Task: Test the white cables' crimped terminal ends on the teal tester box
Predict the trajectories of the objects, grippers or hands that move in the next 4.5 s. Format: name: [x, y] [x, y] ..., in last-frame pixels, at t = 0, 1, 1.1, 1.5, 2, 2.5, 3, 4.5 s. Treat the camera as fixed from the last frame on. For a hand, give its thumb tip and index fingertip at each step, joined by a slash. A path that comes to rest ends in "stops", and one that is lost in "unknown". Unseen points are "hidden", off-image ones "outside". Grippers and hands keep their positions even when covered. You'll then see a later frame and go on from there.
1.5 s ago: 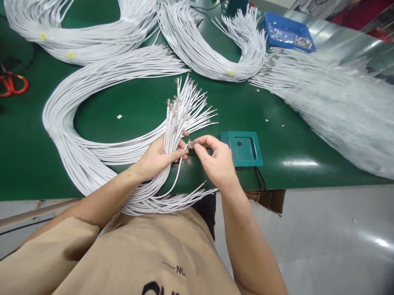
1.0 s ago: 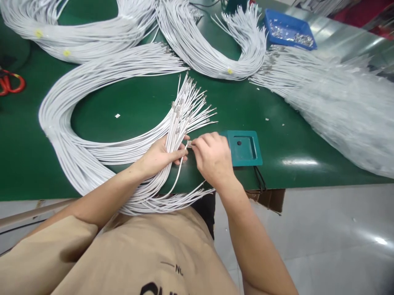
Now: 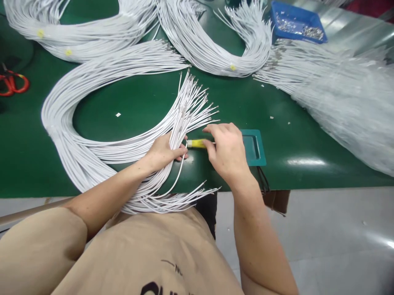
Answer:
bunch of white cables with crimped ends: [177, 135] [170, 142] [172, 145] [165, 142] [165, 143] [165, 138] [173, 135] [168, 134]
left hand: [189, 150]/[187, 138] [187, 162]/[184, 148] [189, 165]/[184, 150] [188, 159]/[180, 154] [190, 158]/[177, 152] [185, 153]/[182, 144] [189, 150]/[187, 138] [186, 148]/[183, 138]
right hand: [207, 139]/[203, 133] [188, 151]/[190, 152] [188, 146]/[189, 148] [189, 151]/[188, 155] [190, 139]/[189, 152] [189, 146]/[185, 145] [199, 143]/[198, 136] [167, 183]/[162, 185]

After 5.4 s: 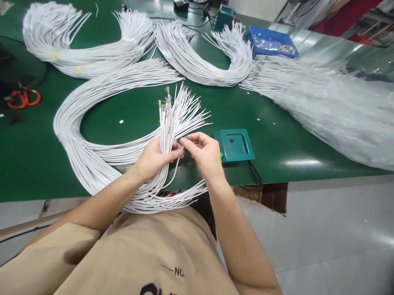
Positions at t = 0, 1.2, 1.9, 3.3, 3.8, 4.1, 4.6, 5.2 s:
bunch of white cables with crimped ends: [167, 139] [167, 139] [171, 135] [166, 134] [156, 136] [156, 135] [156, 136] [161, 138]
left hand: [186, 152]/[180, 150] [185, 149]/[179, 146] [187, 148]/[185, 138] [182, 147]/[180, 141] [178, 144]/[174, 140] [177, 146]/[171, 143] [176, 150]/[169, 145] [179, 152]/[172, 149]
right hand: [183, 138]/[185, 142] [189, 138]/[185, 142] [199, 141]/[197, 136] [170, 189]/[171, 191] [177, 141]/[180, 149] [175, 147]/[175, 151] [183, 129]/[182, 140] [174, 138]/[178, 146]

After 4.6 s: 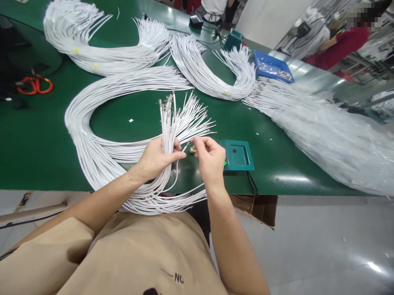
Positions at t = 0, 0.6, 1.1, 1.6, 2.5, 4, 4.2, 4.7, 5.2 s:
bunch of white cables with crimped ends: [168, 139] [172, 142] [172, 141] [169, 140] [173, 141] [179, 139] [180, 140] [182, 142] [178, 141]
yellow tester clip: [193, 150] hidden hidden hidden hidden [197, 150] [198, 151] [198, 150] [204, 150]
left hand: [186, 154]/[179, 149] [188, 157]/[181, 153] [187, 157]/[181, 153] [188, 151]/[179, 148] [189, 153]/[187, 141] [193, 151]/[190, 141] [194, 152]/[191, 142] [192, 156]/[190, 145] [190, 154]/[187, 144]
right hand: [196, 136]/[192, 146] [187, 143]/[189, 151] [185, 146]/[189, 147] [193, 141]/[190, 145] [193, 144]/[189, 147] [205, 148]/[203, 148] [207, 151]/[203, 152] [211, 150]/[205, 152] [179, 174]/[177, 178]

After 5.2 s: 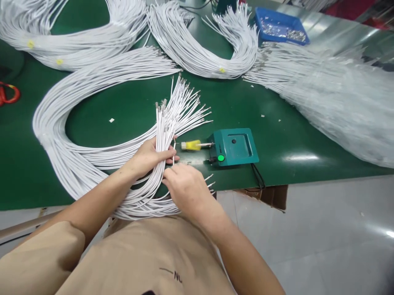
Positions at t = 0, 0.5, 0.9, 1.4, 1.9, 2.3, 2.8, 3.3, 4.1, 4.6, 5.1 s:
bunch of white cables with crimped ends: [163, 138] [163, 142] [147, 138] [154, 144] [152, 145] [151, 145] [151, 143] [155, 143] [168, 139] [167, 138] [163, 138]
left hand: [179, 152]/[176, 139] [177, 159]/[177, 147] [170, 151]/[161, 145] [177, 164]/[167, 156] [175, 156]/[166, 153] [177, 156]/[166, 152] [176, 154]/[166, 153] [176, 156]/[168, 152] [186, 152]/[182, 140] [183, 150]/[180, 139] [181, 151]/[181, 139]
right hand: [168, 176]/[167, 180] [175, 162]/[177, 168] [160, 169]/[167, 181] [167, 145]/[171, 150] [177, 135]/[170, 144] [178, 139]/[172, 146] [179, 143]/[174, 145] [176, 147]/[174, 150] [205, 145]/[200, 148] [201, 144]/[197, 145] [180, 140]/[175, 141]

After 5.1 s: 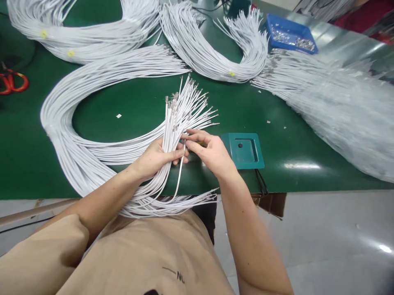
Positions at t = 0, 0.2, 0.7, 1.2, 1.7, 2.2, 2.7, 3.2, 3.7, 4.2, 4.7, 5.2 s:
bunch of white cables with crimped ends: [171, 138] [169, 138] [172, 139] [173, 139] [173, 138] [173, 140] [175, 140] [176, 139] [174, 138] [169, 142] [153, 143] [167, 148]
left hand: [188, 152]/[188, 140] [188, 152]/[187, 138] [190, 154]/[186, 150] [190, 151]/[188, 140] [192, 153]/[190, 144] [189, 153]/[186, 148] [188, 152]/[187, 141] [186, 152]/[186, 141] [185, 154]/[185, 142] [186, 159]/[185, 148] [174, 165]/[172, 155] [187, 168]/[173, 167]
right hand: [188, 141]/[182, 142] [189, 143]/[186, 147] [186, 144]/[185, 148] [207, 148]/[202, 147] [191, 144]/[186, 148] [189, 139]/[187, 142] [208, 148]/[204, 149] [213, 145]/[206, 149] [198, 150]/[195, 150] [172, 199]/[172, 202] [176, 161]/[177, 168] [192, 152]/[191, 153]

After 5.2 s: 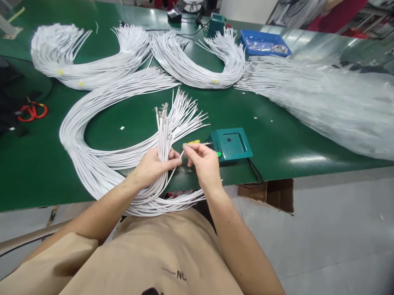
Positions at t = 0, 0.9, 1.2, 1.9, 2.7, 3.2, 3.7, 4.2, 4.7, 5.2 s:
bunch of white cables with crimped ends: [164, 146] [162, 145] [166, 145] [167, 143] [172, 140] [169, 140] [162, 141] [165, 146] [161, 141] [159, 140]
left hand: [183, 161]/[171, 162] [182, 156]/[171, 157] [183, 156]/[185, 143] [181, 155]/[183, 144] [185, 151]/[182, 141] [181, 152]/[179, 141] [178, 151]/[178, 146] [184, 160]/[175, 156] [182, 150]/[172, 154] [181, 149]/[172, 153]
right hand: [185, 146]/[185, 148] [182, 146]/[181, 146] [181, 148]/[182, 148] [186, 149]/[182, 156] [196, 143]/[194, 144] [175, 157]/[176, 159] [167, 188]/[169, 193] [180, 144]/[183, 150] [185, 141]/[184, 146] [184, 134]/[178, 141]

